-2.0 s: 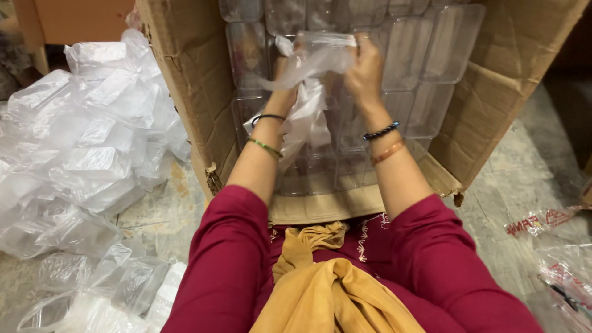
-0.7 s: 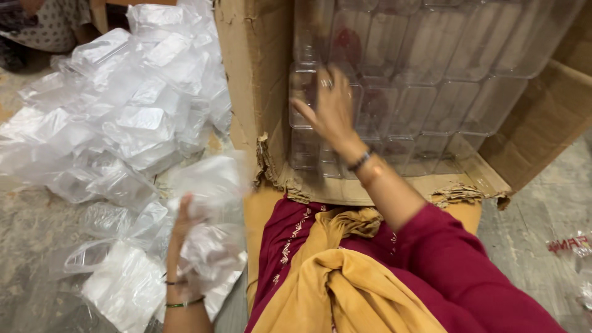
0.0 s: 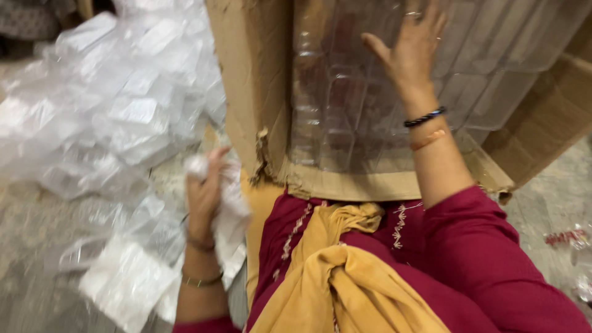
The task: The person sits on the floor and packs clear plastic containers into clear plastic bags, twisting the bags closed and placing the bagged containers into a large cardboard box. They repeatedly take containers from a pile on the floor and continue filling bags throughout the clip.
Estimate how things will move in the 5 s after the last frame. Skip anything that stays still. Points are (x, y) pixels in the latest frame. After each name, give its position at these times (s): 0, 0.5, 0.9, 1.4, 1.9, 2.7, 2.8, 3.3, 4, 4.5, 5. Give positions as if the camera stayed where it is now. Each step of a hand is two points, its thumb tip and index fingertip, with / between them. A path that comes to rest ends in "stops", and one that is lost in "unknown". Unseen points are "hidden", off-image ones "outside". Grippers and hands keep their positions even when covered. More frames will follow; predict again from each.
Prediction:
bunch of clear plastic bags: (225, 199) (311, 144) (326, 134) (319, 140) (314, 150) (343, 69) (338, 101) (330, 166) (239, 216) (244, 216) (220, 198)
clear plastic container: (218, 168) (236, 174) stops
clear plastic container: hidden hidden hidden hidden hidden (372, 17) (359, 54) (370, 127) (192, 164) (183, 164) (183, 164)
left hand: (215, 155)/(229, 150) (311, 105)/(310, 92) (338, 102)/(327, 115) (335, 101)/(331, 115) (333, 115)/(339, 124) outside/(355, 14) (339, 28)/(342, 36) (343, 111)/(353, 120) (174, 172)/(203, 165) (242, 180)/(228, 202) (251, 186)/(242, 185)
right hand: (372, 37)/outside (346, 111)/(349, 107) (359, 101)/(359, 96) (361, 107)/(358, 104) (375, 105)/(372, 117) (406, 3)/(402, 20) (390, 47)/(386, 56) (390, 103)/(386, 106) (291, 201)/(300, 201) (292, 208)/(304, 208) (291, 199)/(295, 191)

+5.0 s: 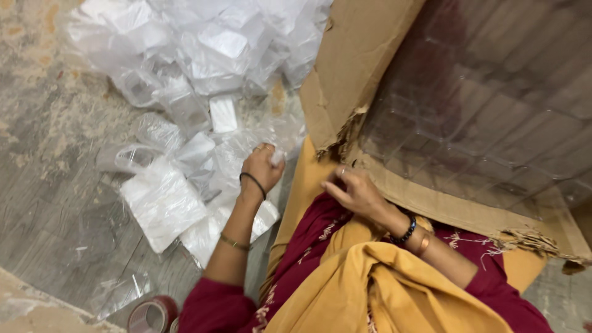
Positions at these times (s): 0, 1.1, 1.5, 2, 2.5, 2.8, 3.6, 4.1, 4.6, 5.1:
bunch of clear plastic bags: (248, 157) (393, 183) (400, 174) (371, 178) (404, 118) (374, 181) (341, 178) (251, 127) (247, 117) (336, 142)
clear plastic container: hidden hidden hidden hidden (443, 81) (402, 157) (363, 154) (285, 125) (284, 90) (284, 90)
left hand: (283, 157)/(275, 153) (416, 179)/(420, 159) (416, 164)/(393, 176) (374, 141)/(382, 146) (430, 49)/(431, 58) (394, 124)/(394, 130) (353, 130)/(363, 137) (244, 87)/(250, 93) (245, 59)/(252, 62) (326, 90)/(337, 95)
right hand: (322, 188)/(329, 181) (443, 170)/(434, 155) (446, 169)/(441, 171) (426, 190)/(422, 179) (482, 67)/(470, 80) (434, 145)/(428, 151) (400, 149)/(394, 139) (356, 143)/(356, 151) (361, 152)/(363, 157) (373, 142)/(377, 134)

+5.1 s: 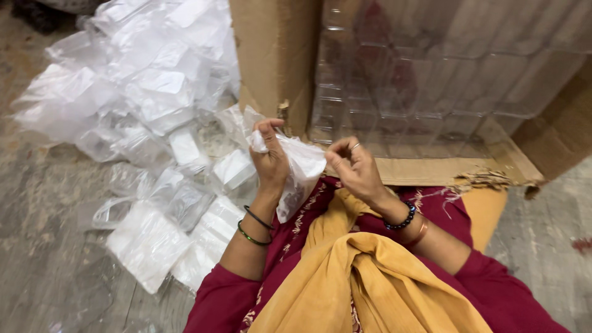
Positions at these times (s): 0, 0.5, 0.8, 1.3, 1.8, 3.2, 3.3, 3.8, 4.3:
bunch of clear plastic bags: (291, 166) (332, 179) (335, 176) (336, 171) (333, 176) (342, 189) (333, 189) (294, 212) (191, 218)
clear plastic container: hidden hidden hidden hidden hidden (366, 163) (357, 163) (323, 172) hidden
left hand: (264, 124)/(279, 123) (343, 147)/(341, 145) (354, 152)/(347, 145) (353, 157)/(354, 158) (357, 166)/(354, 170) (356, 139)/(359, 136) (345, 142)/(352, 139) (298, 177)/(303, 170) (158, 175)/(161, 167)
right hand: (326, 156)/(329, 148) (368, 146)/(366, 142) (372, 152)/(368, 151) (380, 152)/(375, 157) (383, 157)/(378, 164) (392, 152)/(381, 152) (385, 159)/(374, 154) (348, 171)/(337, 170) (320, 132)/(334, 115)

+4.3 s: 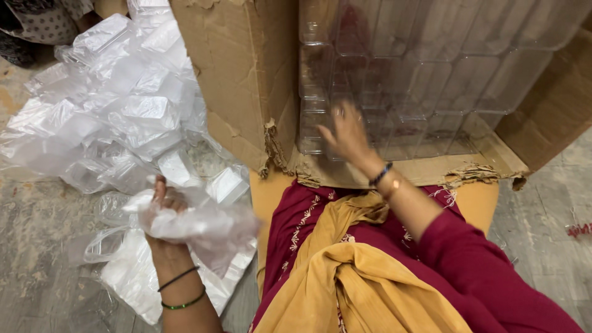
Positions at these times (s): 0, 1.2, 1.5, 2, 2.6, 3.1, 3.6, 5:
bunch of clear plastic bags: (199, 225) (331, 172) (333, 181) (333, 205) (334, 184) (306, 221) (218, 232) (352, 180)
clear plastic container: hidden (393, 140) (393, 140) (393, 140) (367, 164) (353, 209) (218, 185) (214, 161)
left hand: (163, 185)/(165, 176) (344, 153)/(342, 143) (350, 160)/(341, 156) (320, 175)/(335, 177) (352, 139)/(364, 148) (321, 178)/(341, 195) (197, 173)/(207, 189) (347, 147)/(352, 155)
right hand: (318, 128)/(330, 111) (360, 151)/(355, 146) (370, 150)/(366, 159) (373, 169)/(369, 178) (382, 146)/(371, 150) (349, 161)/(349, 169) (325, 180)/(334, 182) (380, 143)/(376, 150)

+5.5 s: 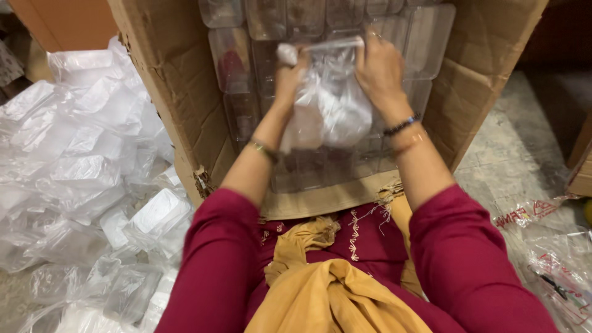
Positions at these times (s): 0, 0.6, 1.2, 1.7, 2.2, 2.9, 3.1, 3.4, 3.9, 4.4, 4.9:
bunch of clear plastic bags: (310, 106) (304, 172) (283, 251) (137, 289) (158, 208) (256, 201) (253, 221) (254, 222) (265, 224) (275, 215) (250, 216)
clear plastic container: (333, 65) (322, 146) (331, 234) (105, 232) hidden hidden hidden hidden hidden hidden hidden
clear plastic container: hidden hidden hidden hidden hidden hidden (379, 171) (379, 171) (391, 179) (371, 178) (359, 166)
left hand: (309, 45)/(310, 44) (316, 125)/(323, 131) (300, 212)/(317, 216) (97, 235)/(113, 248) (170, 176)/(174, 169) (310, 175)/(296, 159) (296, 199)/(285, 191) (291, 202)/(281, 202) (270, 198)/(273, 199) (285, 183)/(285, 184) (294, 183)/(284, 191)
right hand: (359, 40)/(365, 33) (358, 136)/(351, 137) (303, 192)/(300, 188) (413, 66)/(450, 43) (401, 64)/(460, 28) (333, 175)/(369, 151) (319, 208)/(353, 180) (340, 213)/(349, 194) (369, 195)/(399, 173) (363, 199)/(391, 185) (304, 213)/(309, 189)

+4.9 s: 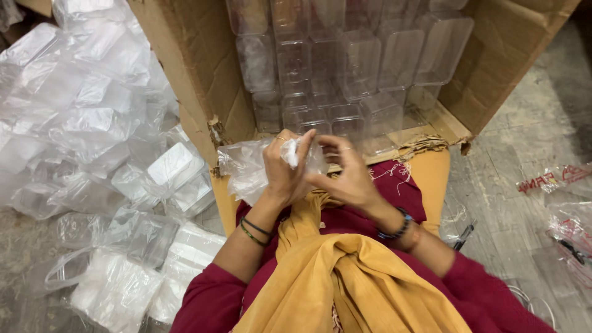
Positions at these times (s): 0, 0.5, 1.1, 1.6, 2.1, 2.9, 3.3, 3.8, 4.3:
bunch of clear plastic bags: (264, 168) (290, 180) (286, 164) (287, 177) (262, 213) (184, 194) (220, 172) (274, 172) (296, 179)
clear plastic container: (314, 128) (314, 128) (311, 136) (305, 147) (275, 183) (136, 165) (127, 175) hidden hidden
left hand: (310, 135)/(299, 144) (310, 153)/(307, 163) (290, 128)/(294, 127) (291, 129)/(293, 130) (275, 177)/(284, 176) (164, 135)/(174, 149) (193, 148)/(201, 133) (290, 145)/(284, 151) (306, 161)/(311, 163)
right hand: (320, 167)/(326, 143) (328, 151)/(326, 152) (328, 133)/(330, 117) (323, 131)/(326, 144) (303, 150)/(295, 157) (281, 175)/(285, 169) (246, 174)/(240, 152) (310, 138)/(308, 138) (327, 143)/(324, 150)

